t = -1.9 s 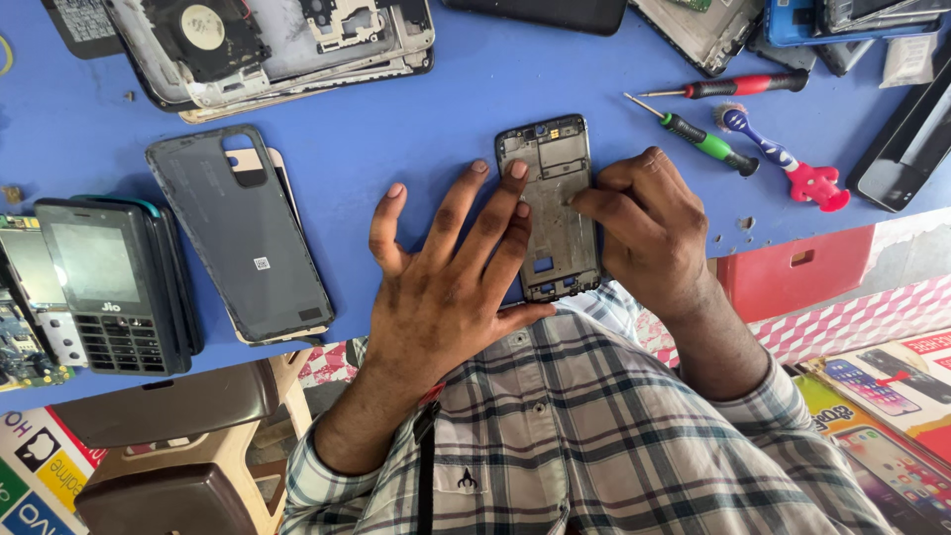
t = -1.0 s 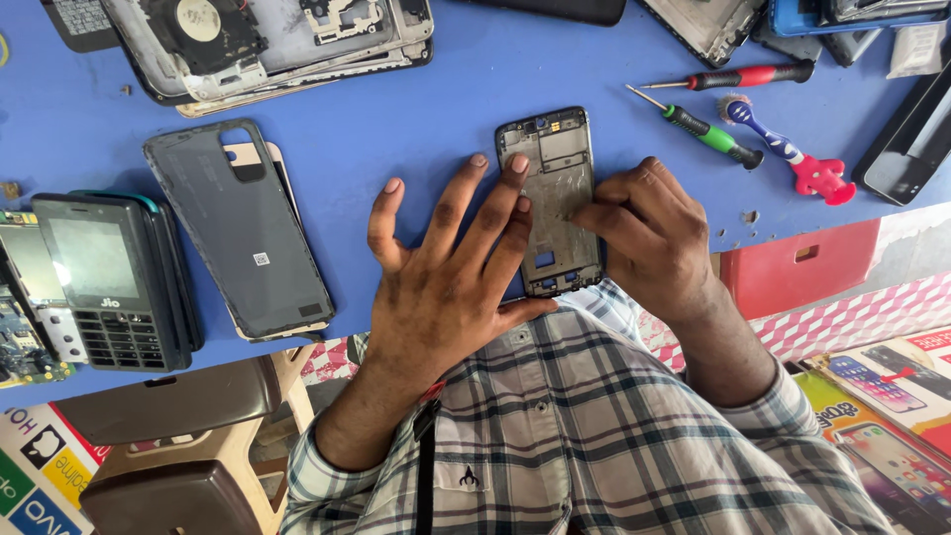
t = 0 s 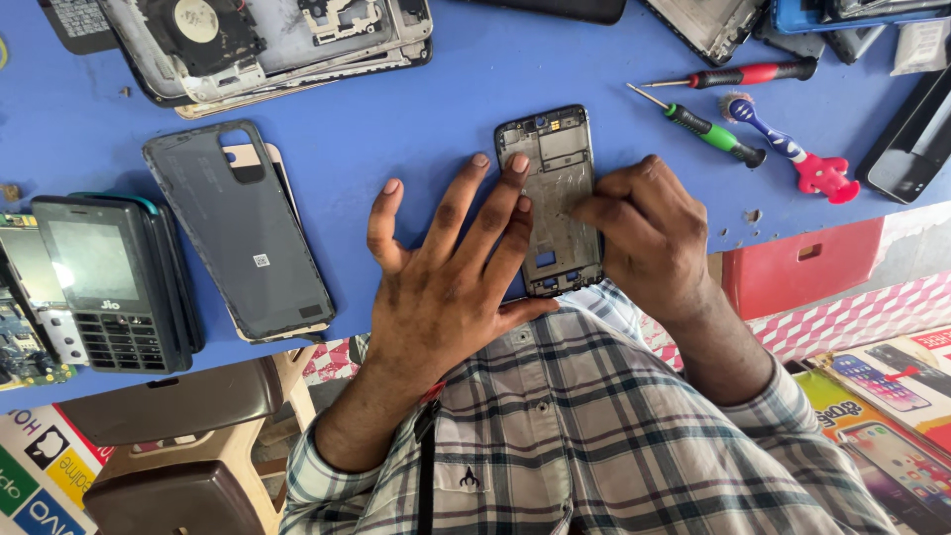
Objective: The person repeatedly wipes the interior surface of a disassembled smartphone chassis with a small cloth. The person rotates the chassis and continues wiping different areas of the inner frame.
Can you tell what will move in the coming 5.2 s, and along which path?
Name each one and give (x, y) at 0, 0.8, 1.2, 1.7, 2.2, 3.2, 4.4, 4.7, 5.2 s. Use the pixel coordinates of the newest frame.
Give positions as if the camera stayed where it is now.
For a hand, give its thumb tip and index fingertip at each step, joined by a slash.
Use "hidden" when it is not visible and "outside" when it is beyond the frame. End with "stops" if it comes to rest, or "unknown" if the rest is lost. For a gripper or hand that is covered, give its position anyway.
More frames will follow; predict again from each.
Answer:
small cloth: (571, 211) (569, 203) (572, 214) (571, 201) (569, 197) (564, 192) (572, 213) (571, 210) (569, 204)

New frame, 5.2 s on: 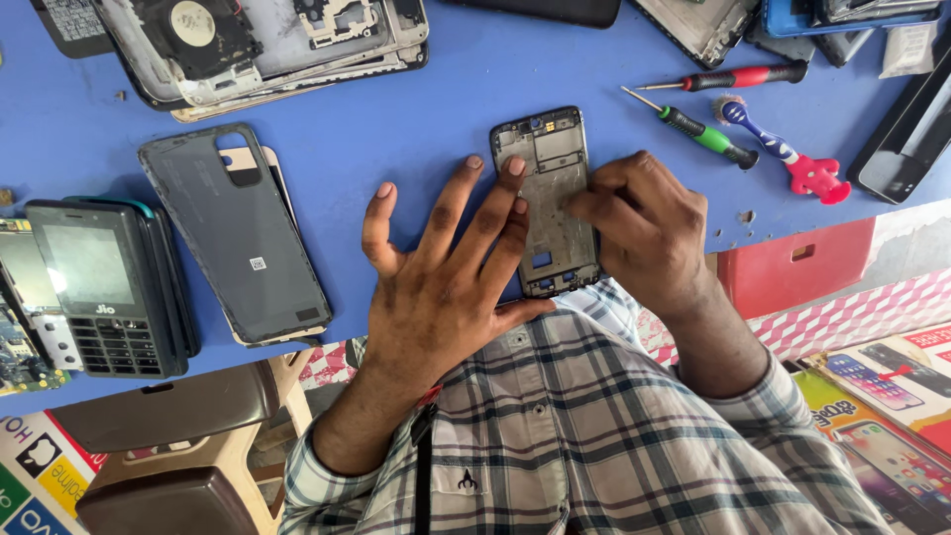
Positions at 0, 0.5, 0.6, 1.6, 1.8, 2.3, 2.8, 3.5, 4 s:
small cloth: (565, 205) (569, 226) (568, 222) (566, 212) (567, 219) (564, 227) (567, 214) (565, 229) (567, 224)
right hand: (590, 207)/(576, 199) (595, 222)/(577, 214) (598, 217)/(577, 210) (600, 217)/(575, 212) (596, 219)/(573, 210) stops

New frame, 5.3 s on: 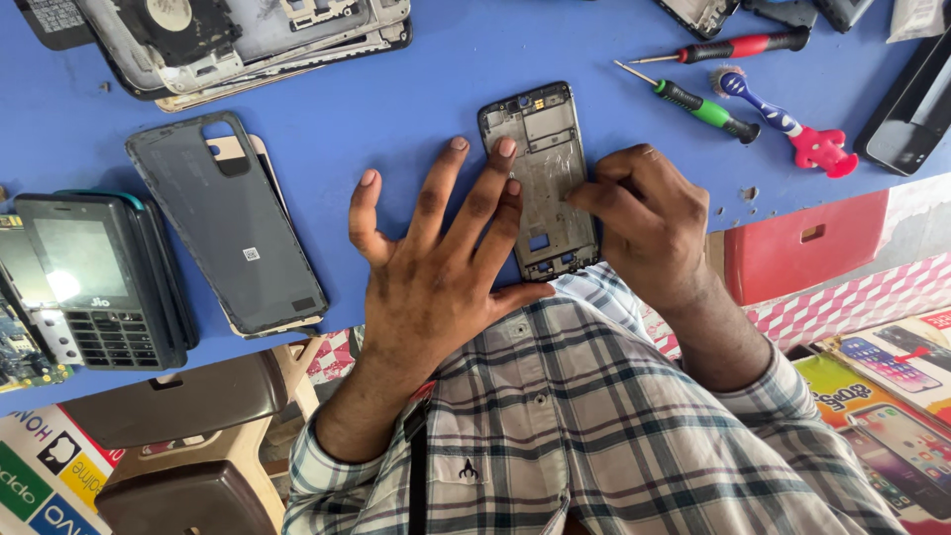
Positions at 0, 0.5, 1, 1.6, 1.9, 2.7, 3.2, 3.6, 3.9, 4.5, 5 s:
small cloth: (566, 196) (568, 200) (570, 212) (567, 203) (565, 197) (565, 182) (562, 184) (558, 184) (555, 179) (556, 178) (568, 208)
right hand: (601, 200)/(579, 198) (601, 200)/(578, 196) (599, 202)/(580, 200) (596, 196)/(585, 196) (590, 189)/(587, 192) (587, 174)/(582, 175) (584, 177)/(581, 175) (586, 181)/(580, 180) (581, 175)/(579, 175) (579, 182)/(579, 177) (592, 202)/(584, 202)

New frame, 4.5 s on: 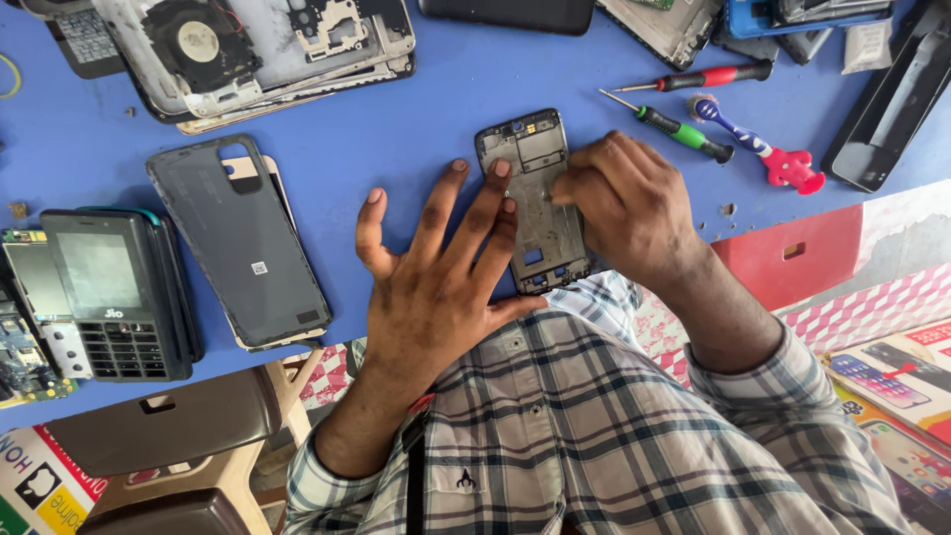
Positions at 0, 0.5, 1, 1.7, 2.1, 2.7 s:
small cloth: (548, 196) (560, 225) (556, 223) (556, 239) (557, 224) (555, 237)
right hand: (570, 200)/(569, 195) (583, 219)/(574, 218) (575, 225)/(575, 221) (576, 229)/(571, 227) (580, 225)/(576, 226) (573, 228)/(574, 229)

